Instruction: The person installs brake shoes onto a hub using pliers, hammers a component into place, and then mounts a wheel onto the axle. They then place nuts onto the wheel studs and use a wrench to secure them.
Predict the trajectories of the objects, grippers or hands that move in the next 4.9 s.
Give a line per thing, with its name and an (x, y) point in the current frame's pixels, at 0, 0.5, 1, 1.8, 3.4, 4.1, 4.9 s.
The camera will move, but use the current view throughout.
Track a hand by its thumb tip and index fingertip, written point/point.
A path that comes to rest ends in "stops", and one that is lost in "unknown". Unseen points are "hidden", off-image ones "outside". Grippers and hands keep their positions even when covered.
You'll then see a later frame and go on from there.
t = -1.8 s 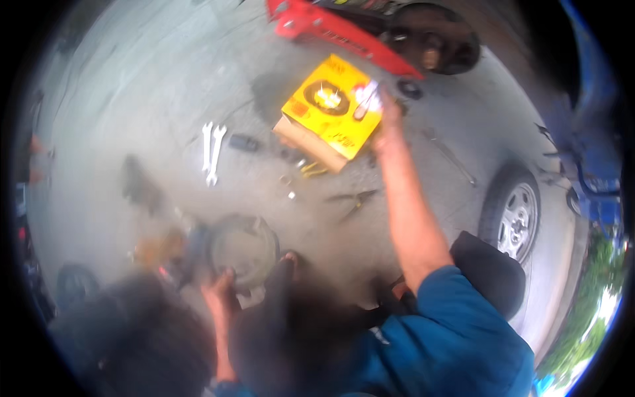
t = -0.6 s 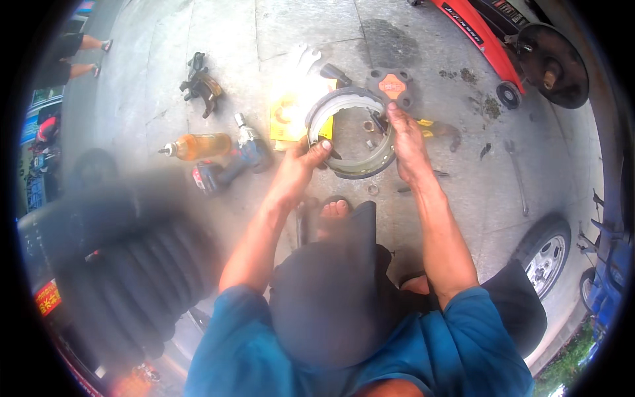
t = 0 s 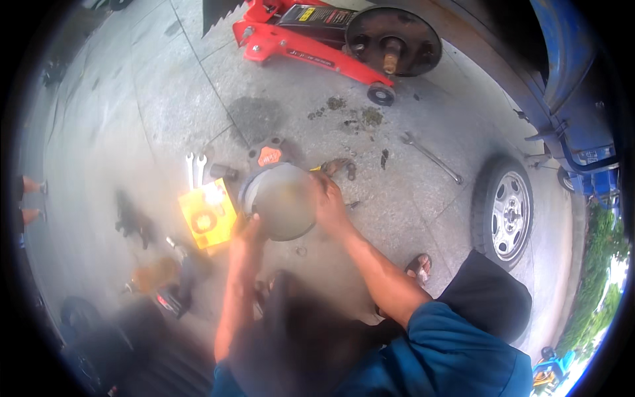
ring-shaped brake shoe pair: (281, 201) (324, 187) (319, 200) (286, 188) (392, 71) (405, 39) (400, 37)
left hand: (257, 215)/(258, 208) (301, 179)/(275, 134) (302, 201)/(301, 187) (262, 177)/(262, 164) (358, 57)/(362, 57) outside (373, 17)/(356, 11)
right hand: (310, 177)/(305, 176) (342, 160)/(343, 152) (293, 191)/(298, 141) (319, 198)/(328, 172) (432, 63)/(426, 64) (433, 57)/(439, 69) (436, 49)/(458, 26)

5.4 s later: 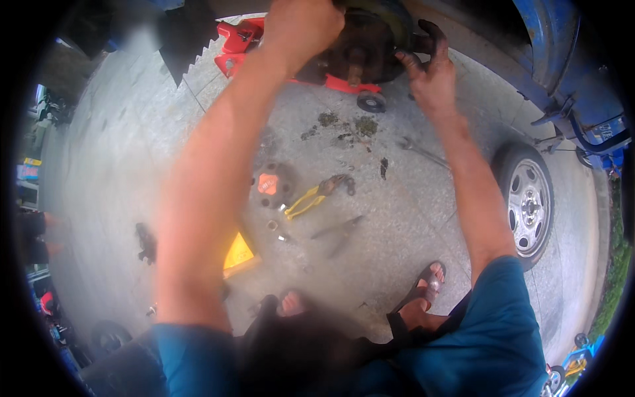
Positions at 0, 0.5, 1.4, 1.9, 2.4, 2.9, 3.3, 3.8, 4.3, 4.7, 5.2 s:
ring-shaped brake shoe pair: (367, 40) (373, 40) (356, 67) (354, 66) (361, 66) (360, 63) (358, 64) (357, 63) (353, 60) (377, 59) (375, 54)
left hand: (329, 11)/(310, 5) outside (328, 66)/(324, 59) (335, 77)/(318, 73) (332, 79)/(320, 74) (338, 79)/(335, 73) (348, 79)/(338, 66) (345, 71)/(340, 63) (348, 68)/(330, 58) (253, 203)/(252, 194) (289, 328)/(273, 320)
right hand: (400, 51)/(424, 22) (397, 54)/(421, 25) (375, 92)/(367, 86) (363, 95)/(387, 82) (369, 79)/(410, 61) (377, 75)/(410, 56) (379, 78)/(404, 56) (377, 82)/(413, 58) (376, 78)/(400, 53) (402, 69)/(399, 51) (398, 76)/(405, 61)

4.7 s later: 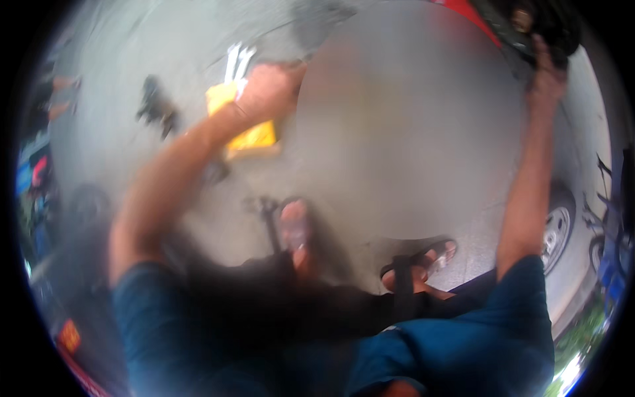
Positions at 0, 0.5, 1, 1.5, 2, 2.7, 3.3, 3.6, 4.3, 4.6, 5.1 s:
ring-shaped brake shoe pair: (531, 25) (531, 19) (532, 11) stops
ball-peen hammer: (268, 218) (268, 218) (303, 148) (502, 77) (513, 68) (472, 62) (461, 14) (458, 7) (275, 183) (261, 197) (256, 208)
dark metal washer: (424, 123) (424, 123) (424, 123) (424, 123) (424, 123) (424, 123) (424, 123) (424, 123) (424, 123) (424, 117) (524, 100)
left hand: (302, 85)/(306, 74) (276, 237)/(262, 223) (284, 183)/(289, 156) (502, 100)/(494, 83) (505, 93)/(503, 86) (478, 87)/(473, 86) (470, 54)/(467, 56) (469, 40)/(464, 42) (257, 192)/(250, 180) (243, 205)/(244, 192) (508, 99)/(506, 93)
right hand: (539, 51)/(546, 35) (533, 54)/(542, 46) (509, 71)/(537, 50) (499, 209)/(520, 188) (503, 214)/(523, 195) (497, 215)/(517, 193) (496, 218)/(514, 196) (494, 212)/(512, 189) (452, 143)/(458, 133) (420, 125)/(429, 109) (521, 100)/(523, 94)

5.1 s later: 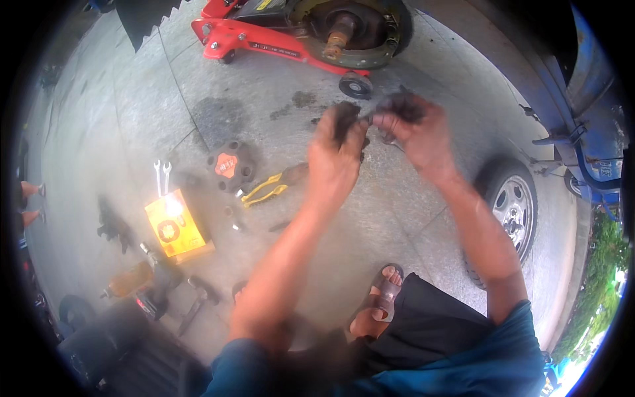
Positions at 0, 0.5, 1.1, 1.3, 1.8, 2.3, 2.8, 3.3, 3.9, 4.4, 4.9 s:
dark green-handled circlip pliers: (281, 226) (281, 226) (281, 226) (281, 226) (281, 226) (281, 226) (291, 227) (297, 230) (337, 190) (328, 187) (318, 184)
small metal circlip: hidden hidden hidden hidden hidden hidden hidden (325, 153) (367, 134) (362, 135) (360, 134)
dark metal washer: (370, 118) (389, 32) (391, 30) (392, 30) (392, 27) hidden hidden hidden hidden hidden hidden
left hand: (363, 125)/(364, 119) (385, 46)/(388, 43) (389, 43)/(393, 46) (384, 45)/(387, 44) (379, 53)/(380, 48) (321, 245)/(322, 232) (296, 242)/(291, 219) (297, 254)/(294, 242) (338, 229)/(346, 204) (331, 216)/(337, 201) (324, 209)/(334, 200)
right hand: (377, 118)/(382, 109) (401, 39)/(403, 30) (399, 41)/(401, 35) (398, 41)/(404, 38) (401, 36)/(418, 12) (347, 158)/(348, 149) (325, 162)/(325, 152) (326, 156)/(331, 146) (372, 133)/(370, 126) (371, 135)/(367, 128) (368, 136)/(365, 128)

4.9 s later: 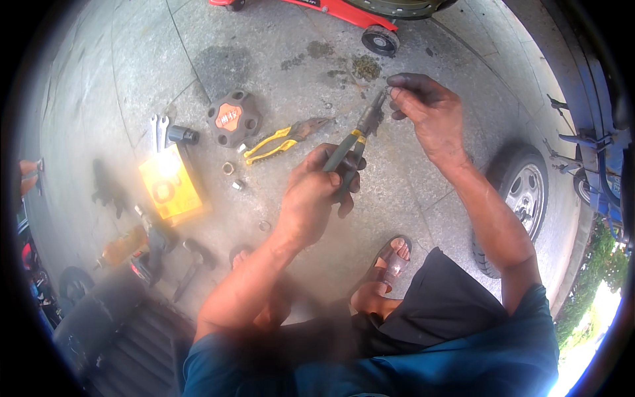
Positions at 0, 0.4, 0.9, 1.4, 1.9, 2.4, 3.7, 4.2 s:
small metal circlip: (388, 89) (383, 91) (381, 91) (378, 93) stops
left hand: (342, 172)/(353, 162) (333, 180)/(346, 161) (334, 178)/(348, 159) (337, 177)/(350, 159) (330, 165)/(348, 159) (332, 178)/(349, 156) (350, 184)/(359, 164) (350, 182)/(358, 165)
right hand: (398, 93)/(394, 84) (392, 94)/(388, 85) (390, 94)/(386, 86) (389, 96)/(384, 89) (386, 99)/(382, 92) stops

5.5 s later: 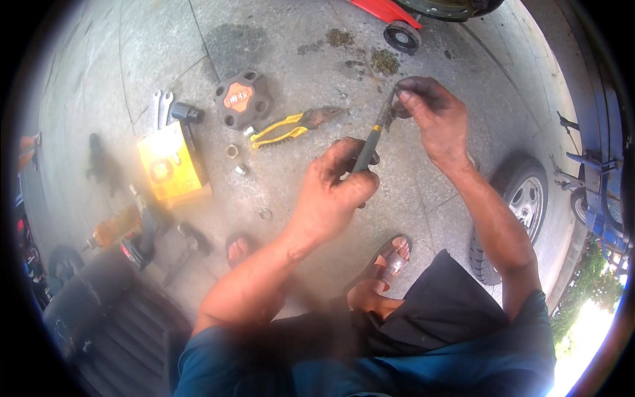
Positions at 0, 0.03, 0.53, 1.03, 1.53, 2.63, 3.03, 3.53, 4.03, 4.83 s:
dark green-handled circlip pliers: (375, 133) (375, 133) (376, 134) (374, 134) (377, 134) (374, 130) (440, 37) (473, 17) (485, 17) (468, 36)
small metal circlip: (397, 88) (397, 88) (398, 89) (395, 90) (399, 89) (398, 90) (458, 3) outside outside hidden
left hand: (371, 177)/(371, 162) (372, 177)/(371, 161) (372, 178)/(372, 161) (370, 177)/(370, 162) (374, 179)/(373, 162) (371, 174)/(371, 159) (431, 90)/(434, 74) (470, 65)/(467, 48) (487, 65)/(479, 55) (459, 66)/(433, 77)
right hand: (405, 95)/(402, 85) (405, 95)/(402, 85) (406, 97)/(403, 88) (405, 97)/(401, 89) (408, 93)/(405, 86) (408, 96)/(407, 85) (477, 34)/(497, 23) (489, 0)/outside (487, 0)/outside outside

